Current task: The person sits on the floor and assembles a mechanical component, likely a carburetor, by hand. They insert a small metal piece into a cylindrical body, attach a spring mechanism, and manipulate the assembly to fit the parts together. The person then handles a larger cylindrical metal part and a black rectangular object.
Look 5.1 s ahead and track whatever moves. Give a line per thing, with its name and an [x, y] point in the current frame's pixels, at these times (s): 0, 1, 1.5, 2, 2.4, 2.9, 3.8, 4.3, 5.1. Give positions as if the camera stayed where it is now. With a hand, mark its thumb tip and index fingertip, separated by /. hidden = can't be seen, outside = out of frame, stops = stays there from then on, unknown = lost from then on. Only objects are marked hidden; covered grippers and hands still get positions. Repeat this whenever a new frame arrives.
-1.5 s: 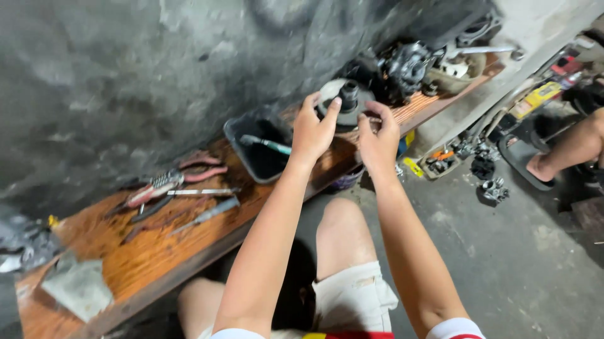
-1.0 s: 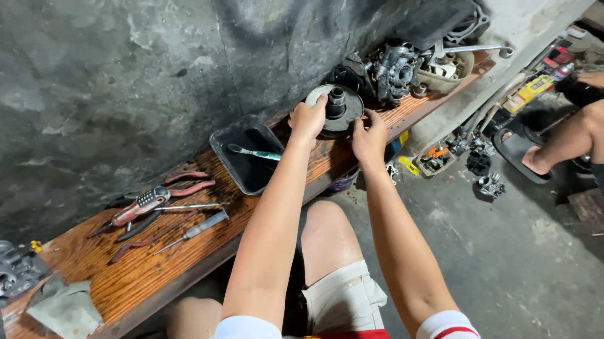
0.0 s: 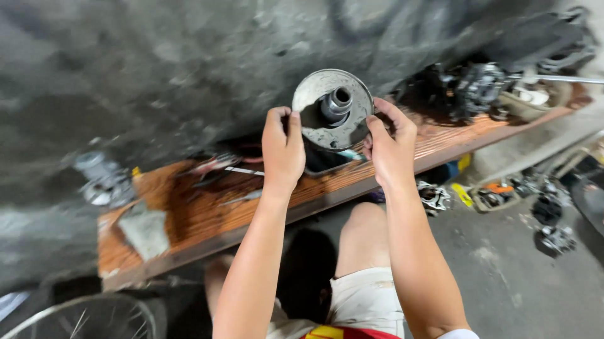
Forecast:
round metal pulley assembly: [332, 109] [210, 192] [201, 191] [199, 194] [198, 197] [184, 197] [183, 203] stops
dark cylindrical metal sleeve: [334, 106] [210, 193] [203, 193] [201, 194] [200, 197] [185, 197] [186, 202] stops
left hand: [293, 112]/[294, 113] [169, 201]/[178, 209] [164, 204]/[178, 212] [163, 205]/[177, 213] [164, 206]/[178, 212] [155, 214]/[168, 217] [152, 215]/[169, 220] [154, 214]/[169, 220] [152, 218]/[169, 224]
right hand: [372, 118]/[372, 103] [245, 182]/[242, 169] [220, 222]/[233, 213] [227, 217]/[231, 213] [246, 216]/[252, 210] [256, 194]/[250, 190] [256, 214]/[246, 224] [257, 221]/[246, 238] [263, 216]/[251, 232]

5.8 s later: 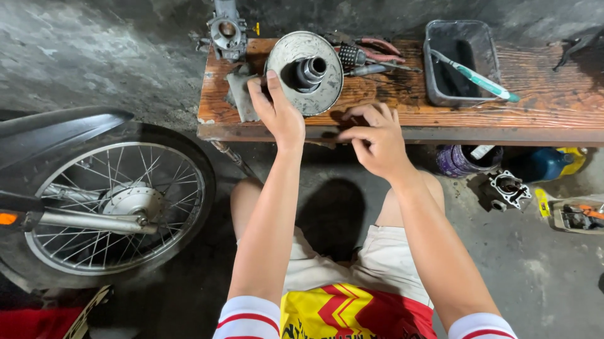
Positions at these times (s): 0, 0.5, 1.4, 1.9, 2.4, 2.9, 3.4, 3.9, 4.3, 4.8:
round metal pulley assembly: [305, 73] [305, 75] [329, 76] [337, 73] [326, 73] [329, 72] [327, 70] [338, 78] [354, 78] [364, 73]
dark cylindrical metal sleeve: [308, 73] [309, 76] [342, 80] [365, 79] [489, 21] [467, 36] [466, 38] stops
left hand: [268, 72]/[277, 88] [268, 74]/[281, 92] [310, 69]/[310, 81] [326, 66]/[319, 71] [298, 67]/[294, 76] [297, 70]/[299, 77] [302, 75]/[299, 74] [318, 62]/[319, 75] [357, 34]/[344, 29] [374, 90]/[365, 82]
right hand: [356, 129]/[341, 142] [365, 123]/[349, 130] [325, 94]/[344, 67] [349, 89]/[364, 67] [475, 31]/[504, 7] [466, 49]/[476, 24] [428, 41]/[434, 23] [359, 83]/[357, 63] [381, 67]/[371, 60] [394, 73]/[383, 71]

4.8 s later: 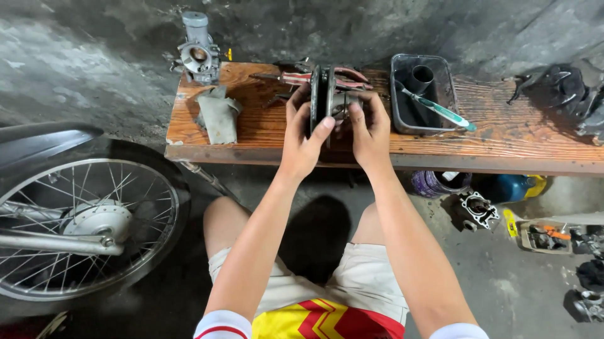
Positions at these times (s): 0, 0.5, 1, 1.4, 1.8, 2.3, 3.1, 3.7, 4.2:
left hand: [334, 119]/[329, 110] [338, 125]/[336, 110] [340, 122]/[335, 119] [339, 123]/[330, 125] [343, 128]/[329, 127] [349, 131]/[331, 123] [338, 130]/[331, 112] [353, 146]/[340, 121] [354, 140]/[342, 110]
right hand: [355, 103]/[346, 100] [355, 104]/[350, 80] [335, 119]/[348, 101] [337, 114]/[346, 98] [336, 109]/[342, 95] [341, 111]/[338, 104] [429, 74]/[430, 54] [361, 103]/[348, 97] [357, 112]/[354, 90]

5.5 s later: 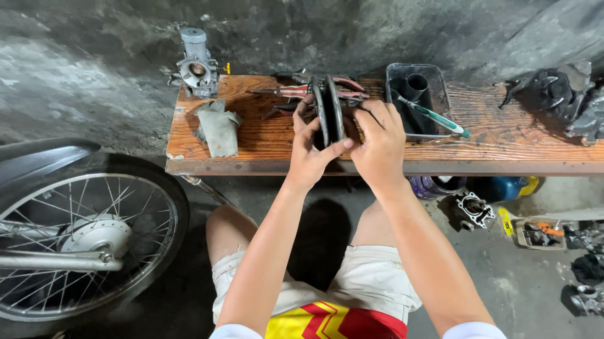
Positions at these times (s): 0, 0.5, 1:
right hand: [350, 122]/[350, 118] [377, 99]/[377, 97] [387, 104]/[383, 104]

